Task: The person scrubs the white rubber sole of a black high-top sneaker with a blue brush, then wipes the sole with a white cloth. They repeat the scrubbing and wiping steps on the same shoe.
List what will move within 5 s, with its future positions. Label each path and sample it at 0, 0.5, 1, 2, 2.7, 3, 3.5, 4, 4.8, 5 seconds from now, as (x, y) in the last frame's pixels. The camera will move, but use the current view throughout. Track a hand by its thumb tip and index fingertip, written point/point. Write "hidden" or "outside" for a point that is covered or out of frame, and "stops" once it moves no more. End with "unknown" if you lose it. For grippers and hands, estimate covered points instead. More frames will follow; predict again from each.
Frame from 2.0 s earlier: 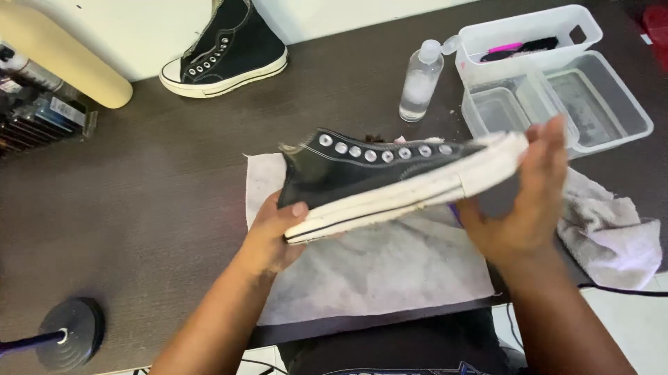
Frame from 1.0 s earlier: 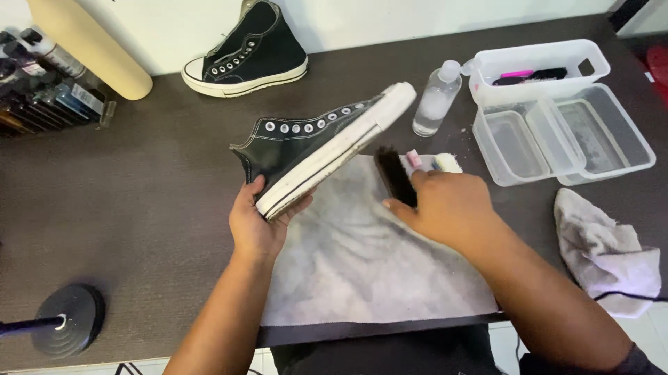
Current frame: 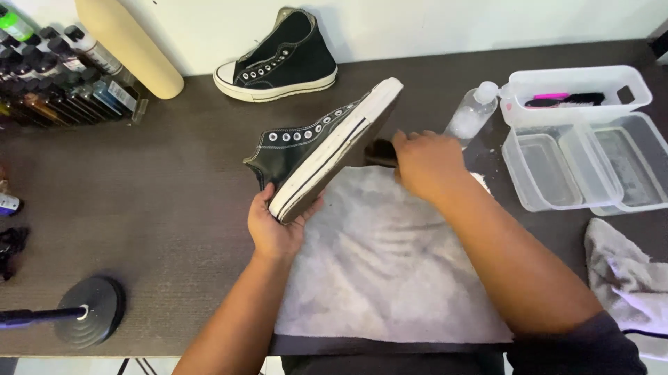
black high-top sneaker: (317, 150) (337, 161) (368, 229) (389, 223) (395, 259) (388, 264) (402, 259) (390, 270) (396, 260) (391, 264)
wooden brush with dark bristles: (384, 154) (405, 152) stops
blue scrub brush with red handle: (481, 182) (485, 193) (488, 204) (501, 176) (454, 209) (437, 240) (454, 200) (431, 254) (444, 237) (427, 233)
left hand: (268, 179)/(295, 176) (276, 180)/(304, 182) (322, 175)/(327, 190) (380, 144)/(396, 156) (435, 182)/(439, 189) (432, 184)/(442, 200) stops
right hand: (405, 166)/(409, 154) (446, 183)/(457, 180) (491, 224)/(515, 220) (509, 201)/(516, 189) (463, 173)/(478, 182) (431, 202)/(444, 212) (469, 168)/(485, 180) (426, 210)/(446, 220) (445, 197)/(456, 204) (433, 194)/(445, 203)

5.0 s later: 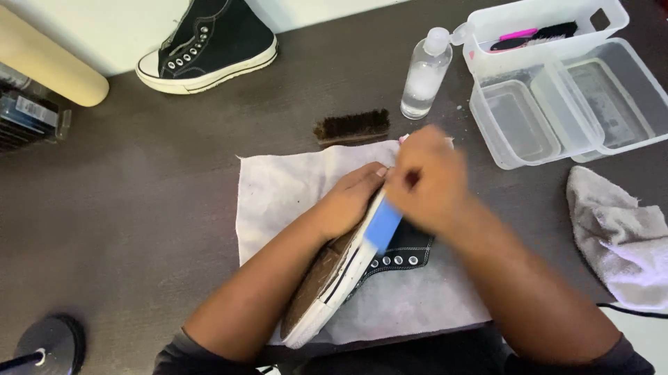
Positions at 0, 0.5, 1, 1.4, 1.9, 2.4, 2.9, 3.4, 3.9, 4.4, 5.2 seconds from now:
black high-top sneaker: (353, 258) (346, 264) (357, 252) (353, 251) (357, 253) (363, 248) (361, 249) (358, 250) (359, 250) (355, 249) (344, 258)
blue scrub brush with red handle: (386, 219) (386, 232) (410, 194) (401, 202) (560, 86) (536, 101) (544, 94) (560, 90) (554, 95) (389, 206) (376, 247)
left hand: (382, 165)/(398, 180) (378, 171)/(390, 184) (378, 167)/(392, 179) (377, 165)/(388, 179) (381, 164)/(387, 187) (384, 160)/(385, 188) (384, 160)/(385, 187) (383, 159)/(396, 183) (380, 159)/(392, 184) (381, 163)/(393, 180) (380, 168)/(390, 185)
right hand: (389, 173)/(402, 181) (391, 188)/(399, 195) (433, 151)/(437, 163) (422, 157)/(432, 174) (580, 101)/(580, 117) (561, 124)/(551, 124) (563, 118)/(555, 106) (576, 103)/(588, 92) (580, 99)/(584, 100) (405, 178)/(424, 190) (386, 207)/(407, 220)

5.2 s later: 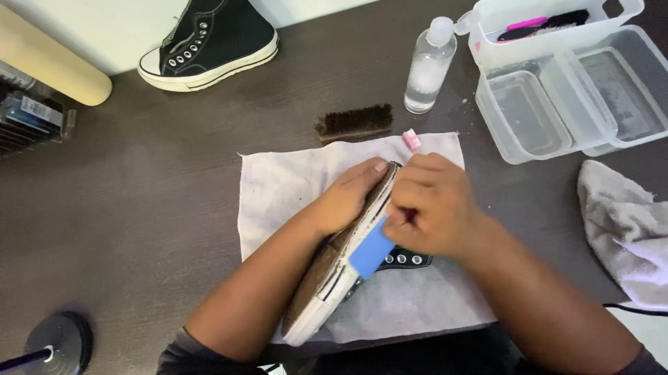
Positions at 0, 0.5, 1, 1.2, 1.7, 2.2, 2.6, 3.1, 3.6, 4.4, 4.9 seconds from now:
black high-top sneaker: (344, 255) (358, 245) (356, 246) (358, 245) (359, 240) (338, 254) (336, 254) (350, 254) (335, 261) (342, 255) (332, 259)
blue scrub brush with red handle: (376, 244) (415, 182) (390, 192) (399, 171) (395, 168) (363, 249) (342, 287) (378, 222) (356, 244) (361, 234) (336, 303)
left hand: (380, 163)/(391, 181) (381, 163)/(392, 180) (380, 165)/(393, 178) (379, 166)/(396, 177) (372, 162)/(389, 161) (379, 162)/(389, 172) (372, 161)/(374, 183) (373, 160)/(384, 181) (371, 160)/(383, 180) (370, 158)/(381, 178) (370, 162)/(383, 174)
right hand: (386, 203)/(408, 216) (436, 147)/(454, 161) (411, 163)/(427, 173) (426, 142)/(439, 160) (423, 140)/(435, 157) (372, 215)/(397, 224) (354, 251)/(363, 249) (403, 186)/(418, 198) (385, 203)/(386, 213) (388, 192)/(397, 210) (334, 258)/(358, 264)

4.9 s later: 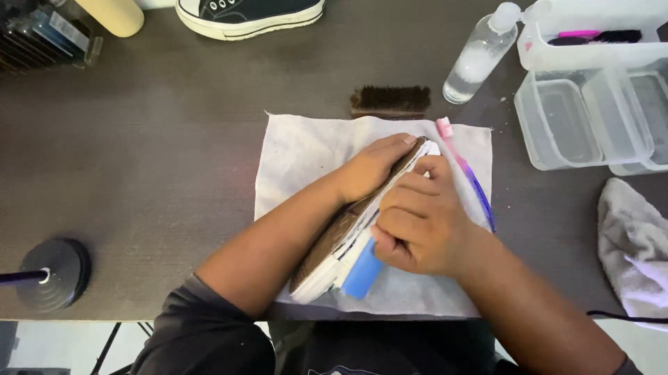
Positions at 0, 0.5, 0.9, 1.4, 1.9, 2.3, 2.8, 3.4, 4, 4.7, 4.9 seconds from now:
black high-top sneaker: (355, 229) (360, 226) (367, 221) (379, 217) (380, 219) (379, 219) (358, 225) (379, 218) (354, 230) (360, 225) (377, 217)
blue scrub brush with red handle: (366, 266) (392, 224) (405, 218) (441, 157) (437, 150) (432, 161) (384, 236) (419, 182) (362, 277) (383, 249) (428, 186)
right hand: (372, 222)/(392, 232) (397, 181)/(417, 194) (408, 177)/(425, 195) (464, 117)/(478, 136) (465, 116)/(477, 133) (463, 127)/(478, 146) (393, 189)/(417, 207) (429, 145)/(452, 169) (363, 224)/(386, 241) (400, 185)/(415, 201) (438, 145)/(453, 160)

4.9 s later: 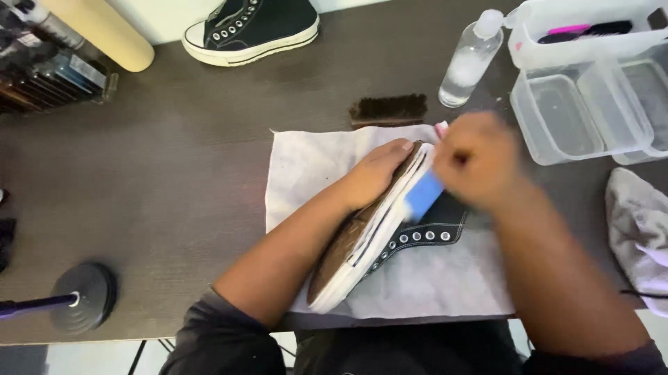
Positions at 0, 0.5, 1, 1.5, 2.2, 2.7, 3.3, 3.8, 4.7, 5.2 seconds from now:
black high-top sneaker: (381, 224) (387, 222) (382, 225) (367, 233) (380, 224) (371, 227) (375, 226) (366, 228) (366, 228) (374, 227)
blue scrub brush with red handle: (427, 191) (451, 153) (417, 179) (388, 224) (410, 194) (404, 218) (402, 200) (354, 282) (372, 275) (404, 222)
left hand: (409, 140)/(421, 153) (412, 143)/(416, 166) (417, 142)/(426, 158) (415, 146)/(425, 162) (412, 144)/(423, 156) (407, 143)/(417, 158) (403, 141)/(415, 158) (405, 143)/(407, 165) (401, 143)/(409, 166) (402, 141)/(418, 150)
right hand: (433, 150)/(449, 163) (473, 119)/(496, 135) (439, 136)/(458, 160) (399, 178)/(421, 197) (433, 158)/(445, 175) (415, 181)/(426, 191) (435, 170)/(441, 184) (366, 244)/(392, 253) (383, 241)/(383, 237) (415, 179)/(436, 192)

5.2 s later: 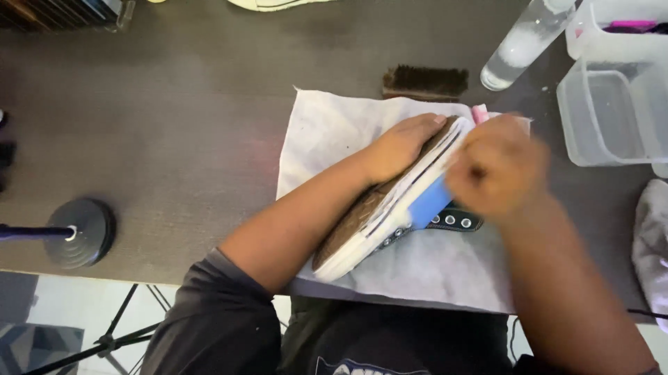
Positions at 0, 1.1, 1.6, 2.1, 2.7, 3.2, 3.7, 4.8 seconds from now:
black high-top sneaker: (395, 202) (370, 212) (392, 207) (406, 199) (374, 208) (387, 206) (400, 205) (386, 212)
blue scrub brush with red handle: (433, 200) (393, 231) (429, 191) (478, 141) (408, 219) (421, 211) (451, 174) (417, 202)
left hand: (444, 114)/(456, 127) (444, 118)/(455, 132) (446, 119)/(458, 132) (448, 114)/(461, 132) (448, 124)/(456, 138) (449, 125)/(459, 140) (454, 122)/(461, 136) (454, 126)/(462, 140)
right hand: (455, 154)/(475, 172) (404, 178)/(423, 197) (437, 145)/(453, 168) (512, 102)/(530, 130) (433, 166)/(444, 191) (435, 164)/(449, 183) (475, 132)/(486, 149) (438, 158)/(457, 178)

